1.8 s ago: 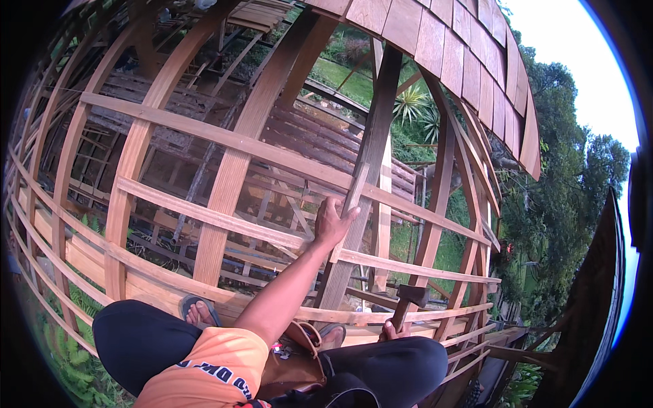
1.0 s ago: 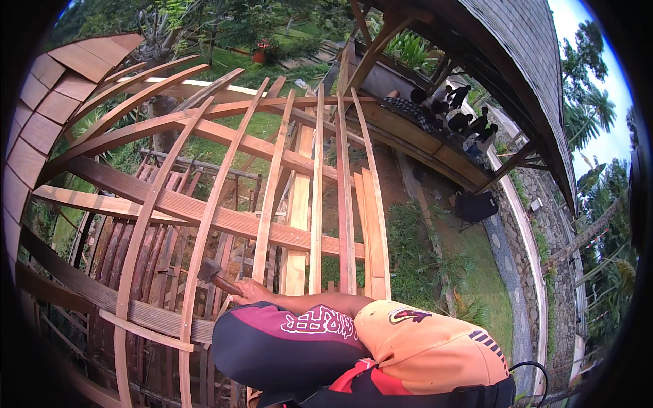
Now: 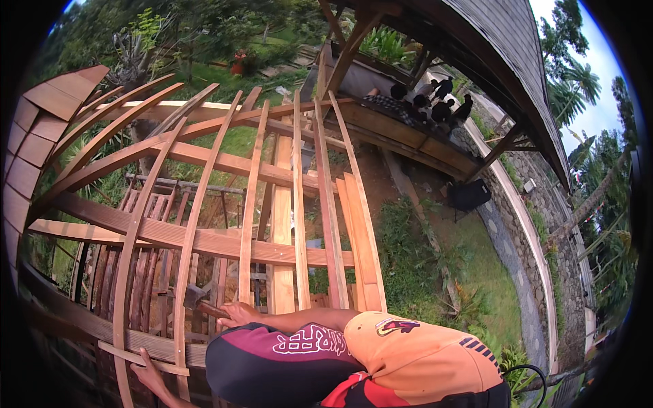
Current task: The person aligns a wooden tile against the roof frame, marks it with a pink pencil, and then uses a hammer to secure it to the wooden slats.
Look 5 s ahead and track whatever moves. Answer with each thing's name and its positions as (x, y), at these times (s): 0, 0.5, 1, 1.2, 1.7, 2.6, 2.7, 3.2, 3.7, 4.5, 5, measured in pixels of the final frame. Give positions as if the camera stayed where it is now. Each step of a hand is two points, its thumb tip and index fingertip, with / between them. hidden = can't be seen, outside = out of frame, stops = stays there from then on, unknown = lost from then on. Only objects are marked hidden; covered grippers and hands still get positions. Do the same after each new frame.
hatchet-style hammer with wooden handle: (204, 305) (202, 306) (202, 301) (204, 301) (214, 270) (223, 269) (219, 272) (213, 210) (146, 201) (144, 215) (152, 219)
short wooden spacer stick: (143, 361) (140, 341) (184, 312) (197, 317) (211, 289) (219, 289) (215, 290) (205, 223) (155, 216) (156, 225) (158, 225)
left hand: (141, 350)/(142, 361) (142, 341)/(133, 339) (204, 318)/(201, 324) (206, 335)/(205, 344) (246, 394)/(240, 397) outside (202, 402)/(200, 395) (96, 356)/(97, 361) (121, 340)/(123, 345) (122, 358)/(122, 356) (124, 345)/(124, 345)
right hand: (219, 321)/(221, 312) (219, 321)/(221, 312) (214, 330)/(207, 316) (217, 334)/(211, 313) (218, 302)/(218, 283) (227, 298)/(228, 287) (223, 300)/(223, 289) (220, 233)/(219, 221) (165, 215)/(164, 206) (167, 232)/(158, 215) (173, 234)/(167, 218)

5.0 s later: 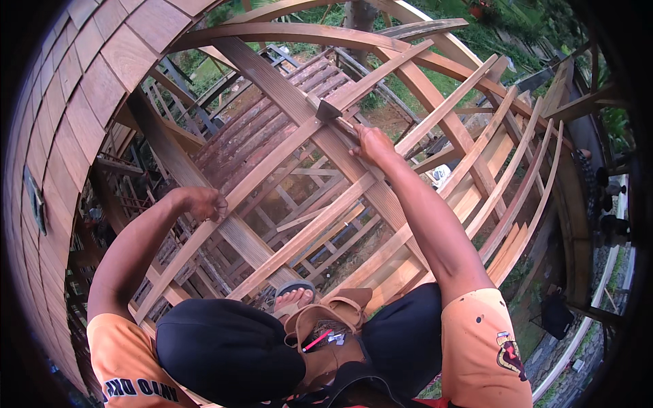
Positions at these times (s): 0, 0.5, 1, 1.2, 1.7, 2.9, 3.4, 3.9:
hatchet-style hammer with wooden handle: (339, 121) (360, 127) (397, 204) (392, 213) (381, 195) (366, 234) (360, 225) (316, 197)
short wooden spacer stick: (342, 134) (345, 135) (345, 134) (345, 134) (345, 134) (349, 143) stops
left hand: (218, 222)/(219, 219) (294, 190)/(292, 186) (365, 183)/(368, 179) (366, 177)/(368, 176) (368, 180)/(371, 175) (330, 133)/(336, 94) (338, 126)/(340, 95) (336, 125)/(341, 93)
right hand: (352, 153)/(356, 132) (363, 154)/(370, 138) (383, 224)/(389, 220) (377, 235)/(384, 228) (372, 222)/(386, 209) (357, 257)/(361, 254) (349, 251)/(353, 248) (318, 230)/(327, 218)

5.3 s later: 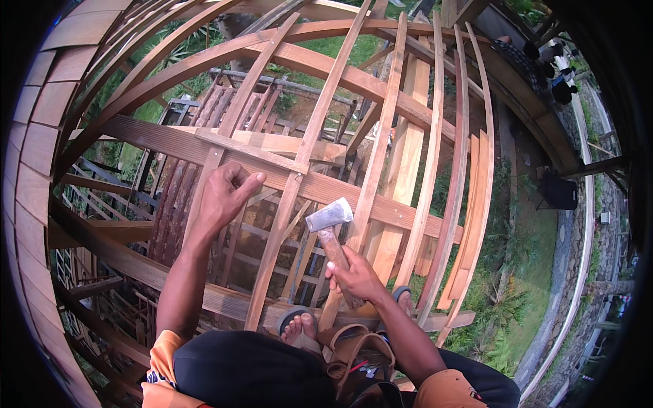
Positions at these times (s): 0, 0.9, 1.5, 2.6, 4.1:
hatchet-style hammer with wooden handle: (330, 235) (218, 251) (209, 262) (346, 204) (399, 181)
pink pencil: (357, 367) (357, 367) hidden (364, 246) (378, 178)
left hand: (264, 179)/(244, 189) (194, 225)/(215, 229) (211, 254)/(219, 243) (293, 243)/(295, 210) (217, 175)/(194, 148)

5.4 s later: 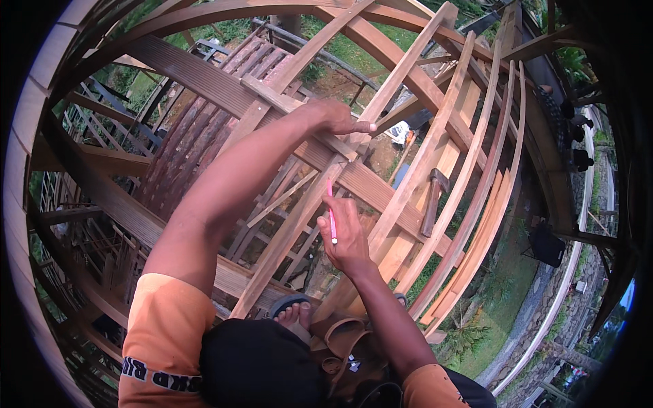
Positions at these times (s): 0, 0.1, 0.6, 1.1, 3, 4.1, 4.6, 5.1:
pink pencil: (332, 212) (329, 200) (376, 210) (408, 191) (390, 160) (432, 176) hidden hidden
left hand: (379, 132)/(341, 122) (380, 138)/(341, 130) (359, 149)/(339, 137) (364, 153)/(344, 136) (364, 153)/(346, 140) (364, 151)/(344, 142) (362, 151)/(342, 136) (348, 148)/(332, 122)
right hand: (323, 216)/(329, 196) (319, 206)/(327, 185) (376, 205)/(367, 200) (403, 187)/(394, 187) (390, 152)/(384, 150) (448, 185)/(434, 176) unknown

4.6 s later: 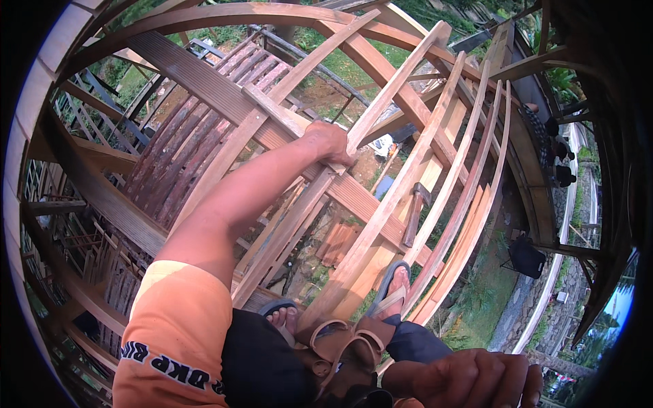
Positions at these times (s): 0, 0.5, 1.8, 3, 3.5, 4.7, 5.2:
hatchet-style hammer with wooden handle: (417, 208) (417, 208) (417, 208) (417, 208) (417, 208) (356, 212) (336, 207)
short wooden spacer stick: (292, 123) (300, 122) (333, 198) (385, 266) (380, 273) (389, 269) (389, 269)
left hand: (349, 163)/(331, 148) (337, 160)/(322, 135) (341, 196)/(342, 189) (325, 223)/(322, 189) (312, 209)/(296, 169) (353, 160)/(319, 149) (352, 154)/(317, 150)

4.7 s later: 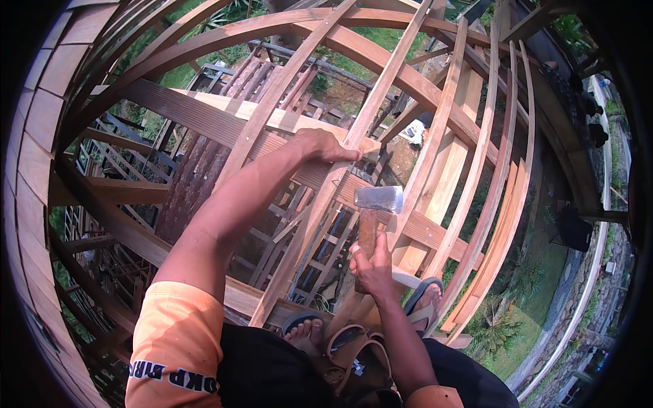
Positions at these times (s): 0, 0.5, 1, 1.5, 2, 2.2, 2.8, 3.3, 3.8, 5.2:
hatchet-style hammer with wooden handle: (371, 216) (350, 214) (357, 196) (362, 196) (414, 199) (434, 247) (363, 201) (415, 215) (403, 206) (404, 177)
right hand: (356, 245)/(363, 236) (336, 235)/(339, 235) (359, 232)/(373, 208) (356, 232)/(367, 214) (380, 228)/(399, 207) (375, 239)/(402, 219) (352, 231)/(364, 214) (376, 235)/(396, 212) (372, 234)/(384, 219) (391, 206)/(398, 192)

